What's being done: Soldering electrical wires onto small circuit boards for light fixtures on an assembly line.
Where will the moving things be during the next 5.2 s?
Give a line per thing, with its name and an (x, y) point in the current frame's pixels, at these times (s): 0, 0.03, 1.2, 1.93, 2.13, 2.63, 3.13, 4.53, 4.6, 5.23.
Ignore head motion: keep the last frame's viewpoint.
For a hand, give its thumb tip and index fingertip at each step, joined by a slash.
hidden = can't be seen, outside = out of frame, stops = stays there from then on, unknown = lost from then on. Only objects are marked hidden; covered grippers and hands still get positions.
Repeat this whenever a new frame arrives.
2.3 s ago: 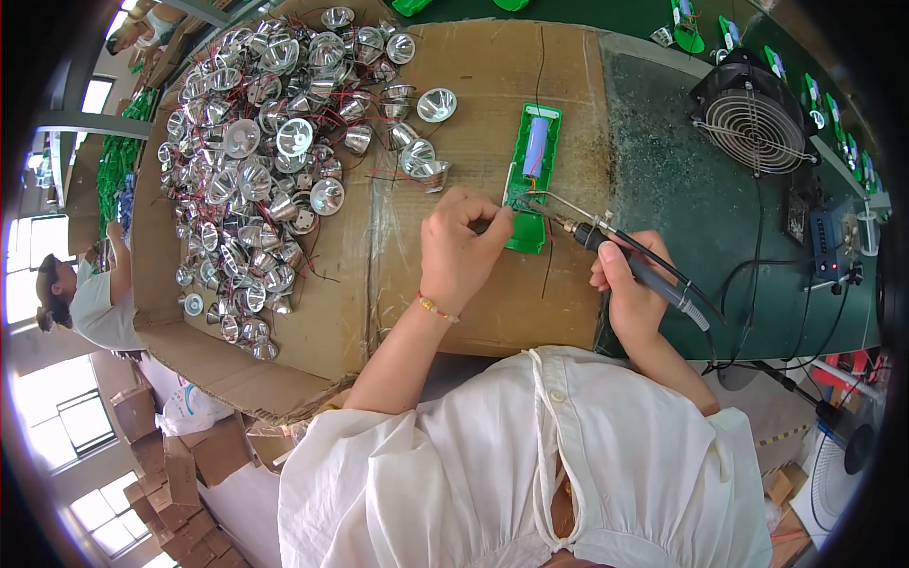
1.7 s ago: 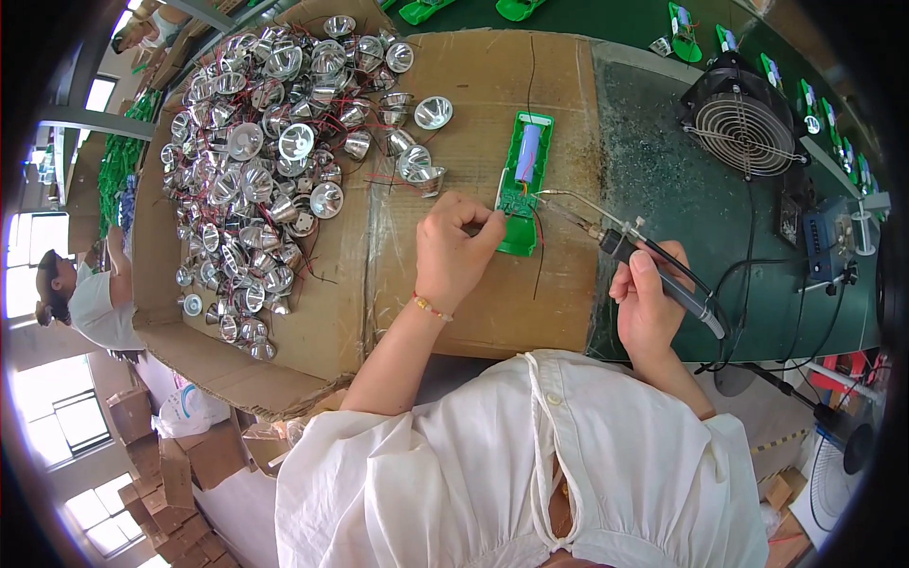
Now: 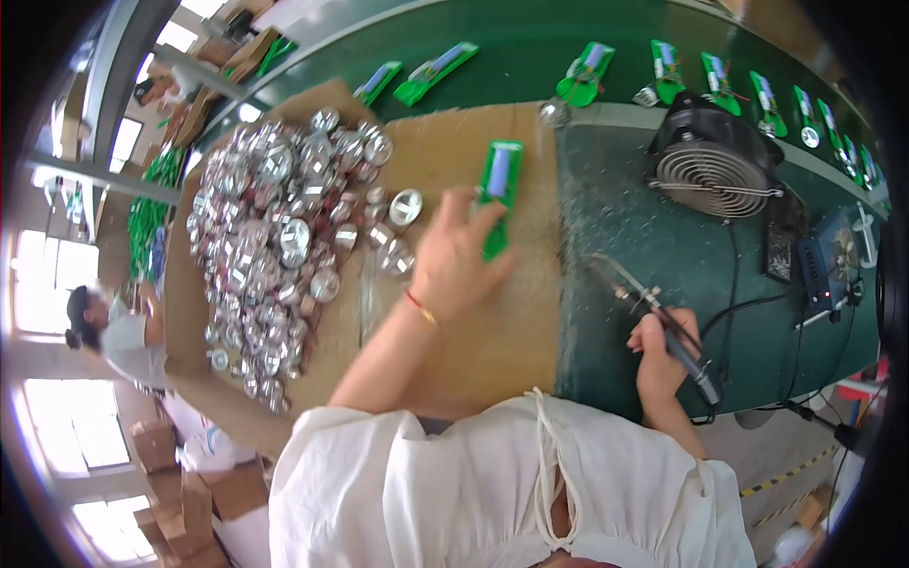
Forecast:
soldering iron with solder feeder: (668, 334) (668, 332) (651, 357) (647, 344) (624, 349) (589, 343) (590, 342) (645, 349) (646, 348) (597, 352)
green light housing with battery: (498, 196) (500, 217) (495, 269) stops
silver reflector cup with wires: (398, 261) (398, 261) (442, 352) (472, 348) (475, 350) (477, 352) (475, 355) hidden hidden hidden
left hand: (497, 229)/(486, 189) (506, 260)/(489, 220) (431, 314)/(438, 314) (481, 312)/(479, 314) (486, 311)/(483, 314) (483, 313)/(480, 317) (482, 311)/(478, 317) (495, 320)/(490, 315) (494, 319)/(489, 313) (493, 311)/(487, 311)
right hand: (645, 308)/(653, 308) (648, 309)/(654, 309) (648, 346)/(650, 344) (636, 328)/(643, 326) (605, 337)/(616, 329) (569, 334)/(583, 328) (572, 333)/(585, 328) (632, 337)/(640, 331) (633, 334)/(641, 330) (574, 344)/(590, 336)

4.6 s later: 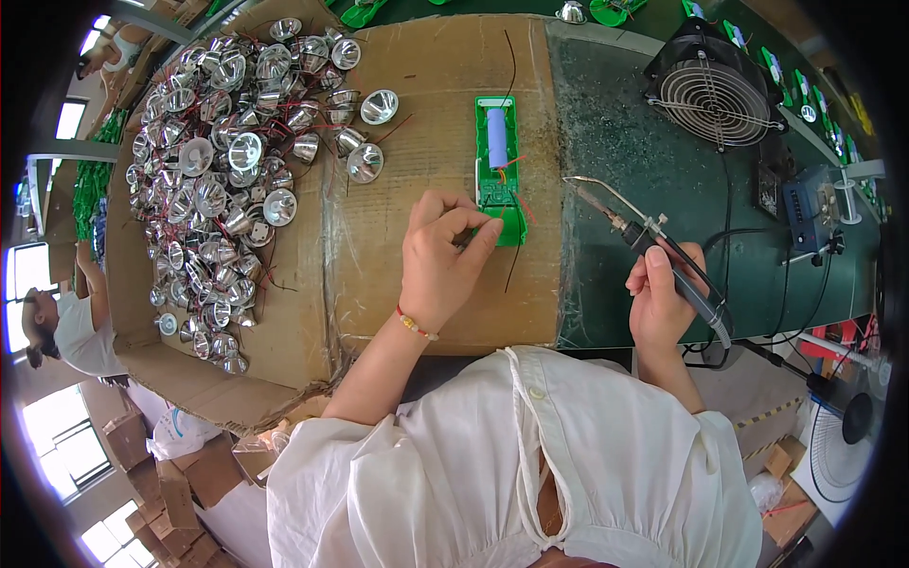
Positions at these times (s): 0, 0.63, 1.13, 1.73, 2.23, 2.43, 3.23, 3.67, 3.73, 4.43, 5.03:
soldering iron with solder feeder: (665, 263) (615, 264) (625, 260) (636, 260) (657, 254) (665, 246) (663, 251) (660, 262) (653, 259) (644, 262) (638, 243)
green light housing with battery: (498, 169) (498, 169) (498, 169) (498, 169) (498, 169) (515, 147) outside outside outside outside outside
green light housing with battery: hidden hidden hidden hidden hidden outside outside (466, 34) (447, 61) (411, 59) (412, 99)
silver reflector cup with wires: hidden hidden hidden (475, 273) (461, 266) (498, 250) outside stops
left hand: (494, 227)/(487, 221) (492, 218)/(484, 219) (492, 215)/(484, 219) (490, 216)/(482, 219) (462, 213)/(459, 211) (486, 197)/(479, 207) (480, 12)/outside (445, 38)/(448, 11) (431, 41)/(433, 16) (579, 8)/outside (448, 49)/(440, 21)
right hand: (653, 246)/(657, 244) (591, 254)/(605, 248) (603, 252)/(615, 245) (624, 248)/(632, 245) (649, 247)/(655, 242) (655, 239)/(660, 236) (637, 236)/(646, 238) (631, 241)/(639, 244) (626, 240)/(633, 242) (616, 232)/(619, 234) (614, 215)/(617, 221)

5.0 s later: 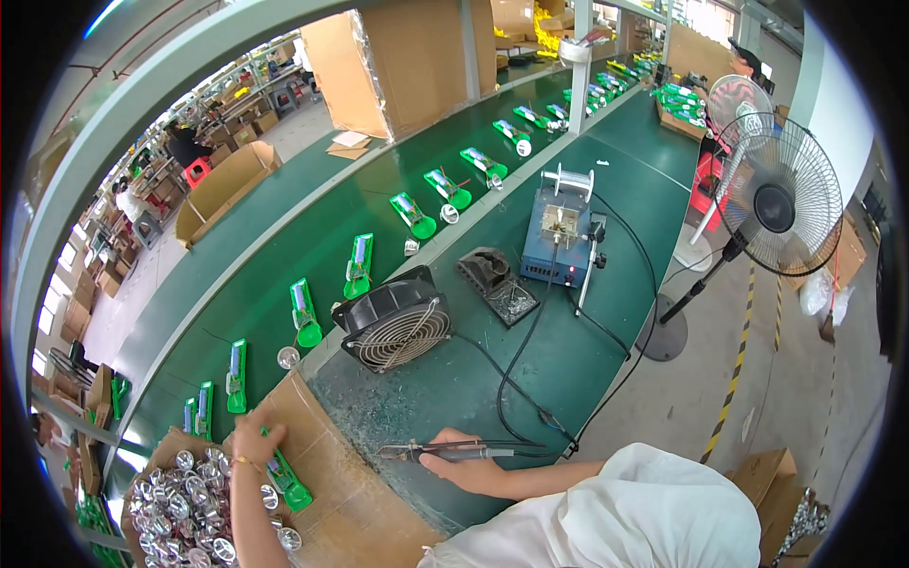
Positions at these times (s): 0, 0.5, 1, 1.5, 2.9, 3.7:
soldering iron with solder feeder: (457, 452) (455, 445) (461, 440) (462, 437) (414, 512) (422, 512)
green light housing with battery: (283, 473) (336, 516) stops
left hand: (276, 424)/(259, 405) (289, 505)/(264, 493) outside/(349, 560) (351, 564)/(344, 558) (349, 536)/(351, 539) (350, 538)/(350, 539)
right hand: (424, 457)/(433, 454) (425, 448)/(434, 446) (434, 442)/(443, 438) (438, 437)/(446, 435) (396, 515)/(403, 509) (404, 515)/(413, 507)

